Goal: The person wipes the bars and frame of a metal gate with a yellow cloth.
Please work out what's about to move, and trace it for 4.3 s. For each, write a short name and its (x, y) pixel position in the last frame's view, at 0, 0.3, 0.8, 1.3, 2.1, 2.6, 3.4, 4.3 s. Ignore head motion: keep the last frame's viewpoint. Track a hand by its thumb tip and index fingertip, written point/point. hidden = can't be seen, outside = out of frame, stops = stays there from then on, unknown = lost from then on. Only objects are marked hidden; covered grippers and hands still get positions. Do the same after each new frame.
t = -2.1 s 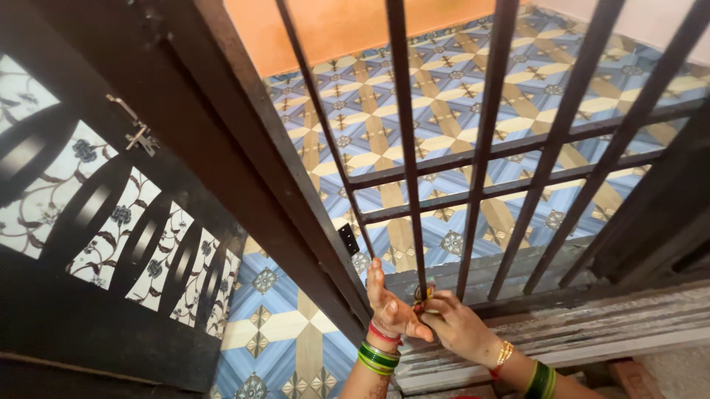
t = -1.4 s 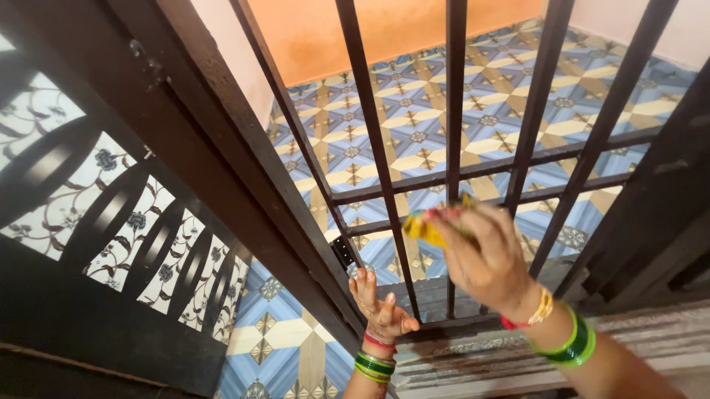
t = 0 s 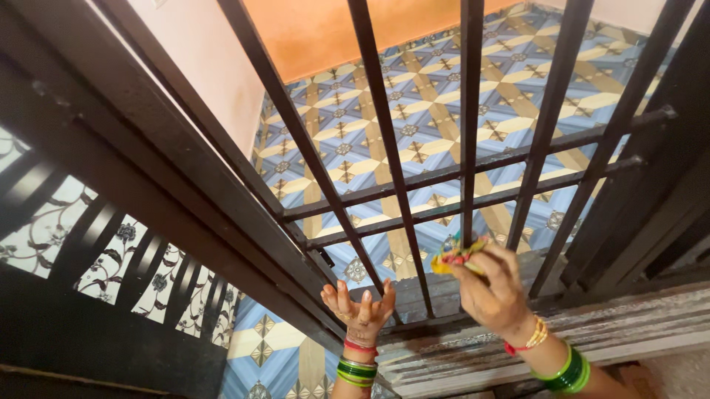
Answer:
yellow patterned cloth: (455, 258) (453, 293) (474, 297) (516, 164) (495, 245) (486, 295) (561, 283) (634, 156)
left hand: (386, 282)/(368, 291) (383, 282)/(367, 290) (384, 282)/(368, 287) (381, 279)/(366, 284) (383, 279)/(368, 282) (384, 279)/(369, 281) (385, 276)/(369, 276) (385, 278)/(370, 275)
right hand: (446, 267)/(447, 262) (457, 307)/(453, 297) (482, 302)/(479, 293) (511, 189)/(523, 153) (503, 262)/(496, 246) (500, 314)/(487, 298) (594, 282)/(581, 261) (582, 183)/(620, 146)

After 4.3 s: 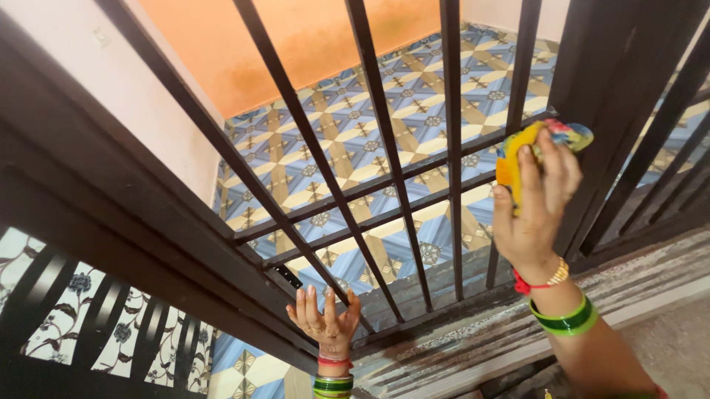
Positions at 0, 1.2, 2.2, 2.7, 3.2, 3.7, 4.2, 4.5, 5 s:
yellow patterned cloth: (532, 152) (494, 267) (535, 262) (511, 245) (501, 239) (491, 214) (476, 264) (485, 286) (544, 184)
left hand: (347, 289)/(330, 288) (347, 288)/(330, 287) (344, 289)/(328, 289) (345, 290)/(328, 289) (345, 289)/(328, 289) (344, 285)/(327, 287) (333, 287)/(314, 286) stops
right hand: (498, 179)/(521, 144) (475, 291)/(492, 268) (549, 271)/(550, 249) (508, 260)/(514, 232) (508, 234)/(514, 208) (491, 208)/(497, 188) (476, 260)/(481, 244) (484, 284)/(487, 267) (544, 196)/(575, 156)

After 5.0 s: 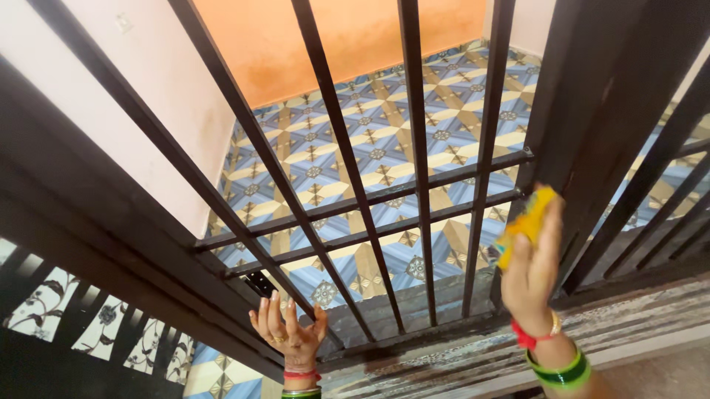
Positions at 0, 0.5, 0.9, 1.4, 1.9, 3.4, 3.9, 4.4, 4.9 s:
yellow patterned cloth: (526, 225) (505, 228) (493, 282) (496, 318) (477, 240) (468, 291) (473, 331) (444, 313) (434, 304)
right hand: (524, 236)/(560, 200) (499, 221)/(516, 201) (489, 275)/(501, 262) (493, 320)/(509, 302) (486, 245)/(497, 228) (475, 309)/(472, 294) (481, 348)/(476, 334) (457, 348)/(442, 306) (451, 336)/(438, 307)

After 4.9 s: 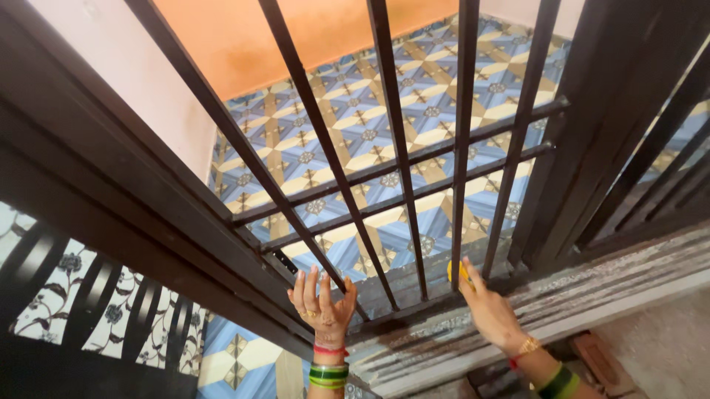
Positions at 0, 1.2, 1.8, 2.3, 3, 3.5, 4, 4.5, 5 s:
yellow patterned cloth: (457, 273) (435, 287) (432, 312) (404, 300) (382, 330) (374, 306) (348, 335) (348, 322) (390, 327)
right hand: (476, 301)/(461, 275) (437, 304)/(429, 286) (442, 343)/(423, 303) (414, 322)/(402, 291) (402, 341)/(380, 314) (376, 319)/(369, 295) (369, 349)/(348, 324) (357, 335)/(348, 318) (409, 335)/(391, 322)

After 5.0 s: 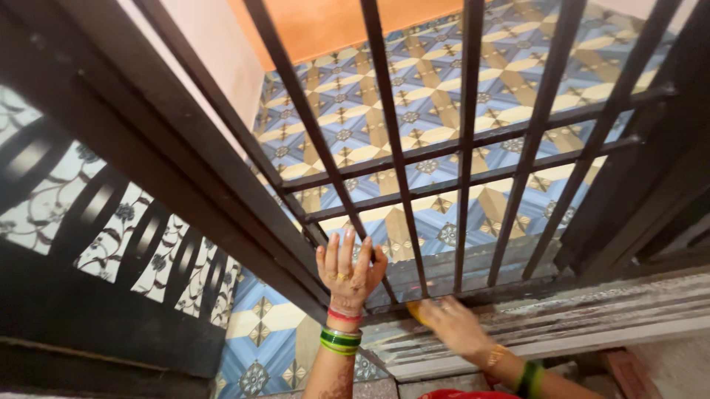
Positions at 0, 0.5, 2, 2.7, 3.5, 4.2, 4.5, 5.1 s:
yellow patterned cloth: (419, 310) (504, 280) (397, 284) (400, 290) (503, 277) (574, 303) (573, 280) (567, 277)
left hand: (372, 245)/(369, 237) (375, 244)/(369, 240) (371, 245)/(368, 240) (371, 245)/(368, 241) (368, 245)/(363, 239) (365, 245)/(356, 241) (363, 247)/(354, 243) (361, 247)/(350, 245)
right hand: (438, 321)/(421, 305) (504, 302)/(509, 269) (392, 321)/(399, 290) (401, 316)/(397, 303) (508, 298)/(501, 276) (585, 308)/(586, 287) (560, 297)/(563, 272) (562, 299)/(560, 272)

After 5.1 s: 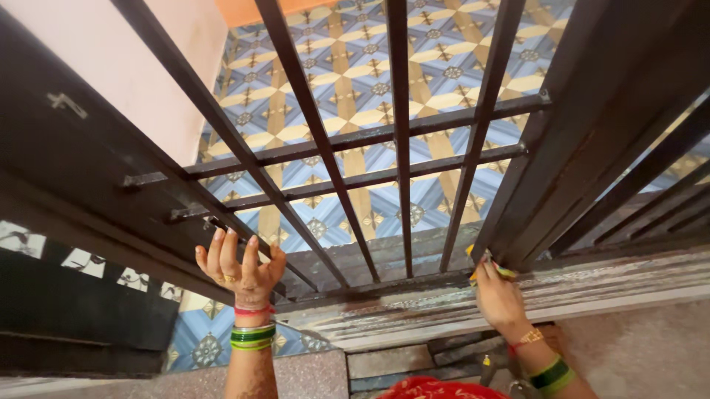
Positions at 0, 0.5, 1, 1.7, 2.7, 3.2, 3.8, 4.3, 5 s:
yellow patterned cloth: (487, 264) (556, 272) (468, 288) (308, 313) (405, 262) (301, 280) (301, 317) (157, 304) (242, 210)
left hand: (270, 240)/(253, 239) (273, 237)/(258, 236) (279, 238)/(269, 237) (279, 240)/(271, 239) (280, 264)/(269, 255) (272, 320)/(259, 309) (300, 323)/(288, 320) (182, 315)/(153, 316) (257, 219)/(240, 198)
right hand: (481, 284)/(481, 259) (545, 274)/(570, 258) (441, 291)/(472, 275) (318, 336)/(298, 317) (396, 288)/(409, 275) (305, 310)/(303, 298) (321, 318)/(315, 296) (388, 284)/(382, 275) (400, 302)/(394, 296)

